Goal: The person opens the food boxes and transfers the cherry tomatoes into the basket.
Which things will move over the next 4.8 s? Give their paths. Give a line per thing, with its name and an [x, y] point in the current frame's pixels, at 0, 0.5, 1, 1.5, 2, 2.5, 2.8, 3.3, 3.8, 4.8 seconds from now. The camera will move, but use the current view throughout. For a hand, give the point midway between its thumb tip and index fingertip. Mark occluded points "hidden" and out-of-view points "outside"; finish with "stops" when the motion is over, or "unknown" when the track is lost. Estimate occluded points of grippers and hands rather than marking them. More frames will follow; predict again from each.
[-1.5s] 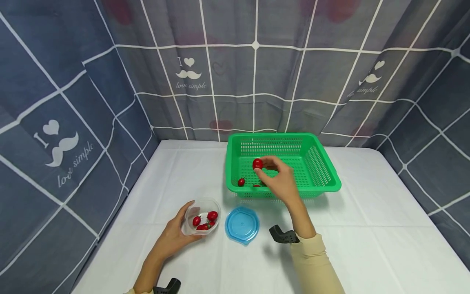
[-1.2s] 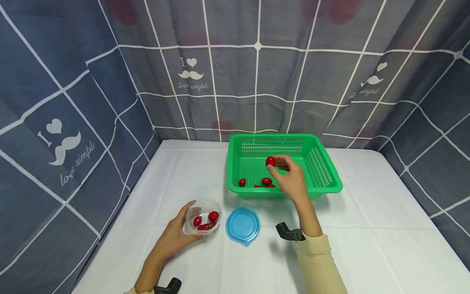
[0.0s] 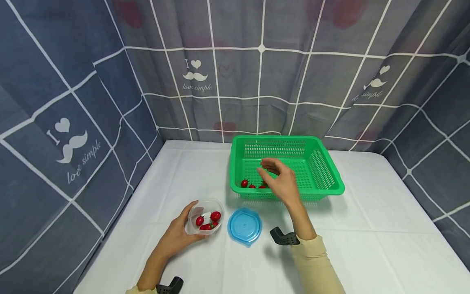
red cherry tomato: [200, 220] [200, 221] [198, 223] [200, 220] [199, 221] [199, 220] [198, 217] [201, 205] [212, 193] [260, 167]
right hand: [259, 167] [223, 187] [197, 215] [195, 224] [196, 226] [197, 225] [195, 222] [196, 208] [207, 196] [257, 168]

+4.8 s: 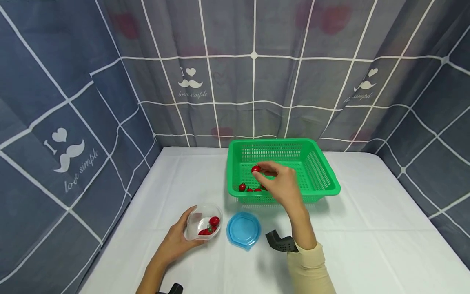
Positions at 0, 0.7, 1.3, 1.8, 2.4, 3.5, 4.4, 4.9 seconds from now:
red cherry tomato: [256, 170] [271, 172] [262, 189] stops
right hand: [254, 171] [269, 171] [265, 172] [235, 184] [202, 213] [192, 234] [202, 236] [197, 235]

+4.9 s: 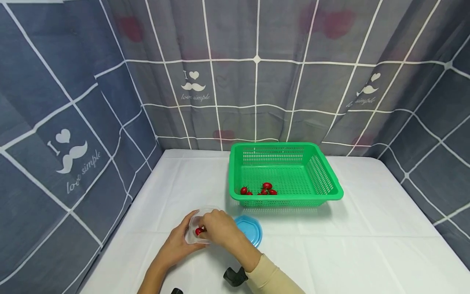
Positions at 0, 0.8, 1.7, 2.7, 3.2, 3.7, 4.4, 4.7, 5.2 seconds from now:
red cherry tomato: [199, 231] [199, 230] [213, 205] [253, 180] [272, 175] [257, 194] stops
right hand: [198, 239] [199, 236] [210, 211] [251, 183] [269, 178] [267, 178] [231, 192] [217, 199] [203, 219]

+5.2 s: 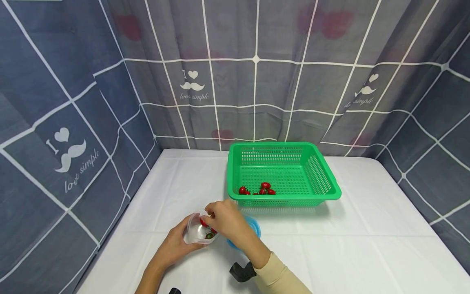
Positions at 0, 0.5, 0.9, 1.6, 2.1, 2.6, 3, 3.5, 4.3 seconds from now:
red cherry tomato: [203, 222] [201, 222] [199, 225] [197, 219] [203, 209] [218, 192] [239, 179] [263, 171] [264, 183]
right hand: [201, 218] [199, 227] [198, 231] [194, 224] [199, 214] [215, 197] [236, 183] [261, 172] [266, 172]

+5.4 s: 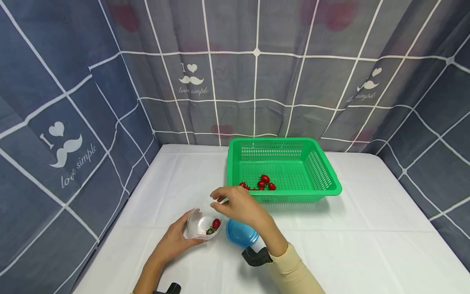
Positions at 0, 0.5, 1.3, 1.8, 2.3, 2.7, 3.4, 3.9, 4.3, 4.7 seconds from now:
red cherry tomato with green stem: [210, 231] hidden hidden [199, 231] [200, 225] [202, 219] [212, 201] [228, 187] [245, 175] [259, 170]
right hand: [208, 205] [197, 225] [192, 230] [194, 234] [198, 231] [197, 223] [207, 206] [226, 190] [245, 179] [258, 171]

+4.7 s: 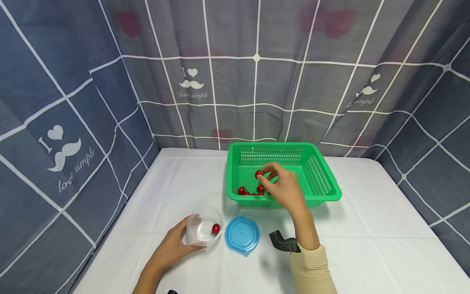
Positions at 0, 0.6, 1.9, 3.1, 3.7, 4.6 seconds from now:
red cherry tomato with green stem: [259, 174] [268, 173] [249, 184] stops
red cherry tomato: [216, 229] [215, 229] [216, 230] [200, 236] [201, 233] [217, 208]
right hand: [258, 175] [268, 173] [205, 220] [197, 240] [198, 240] [214, 211]

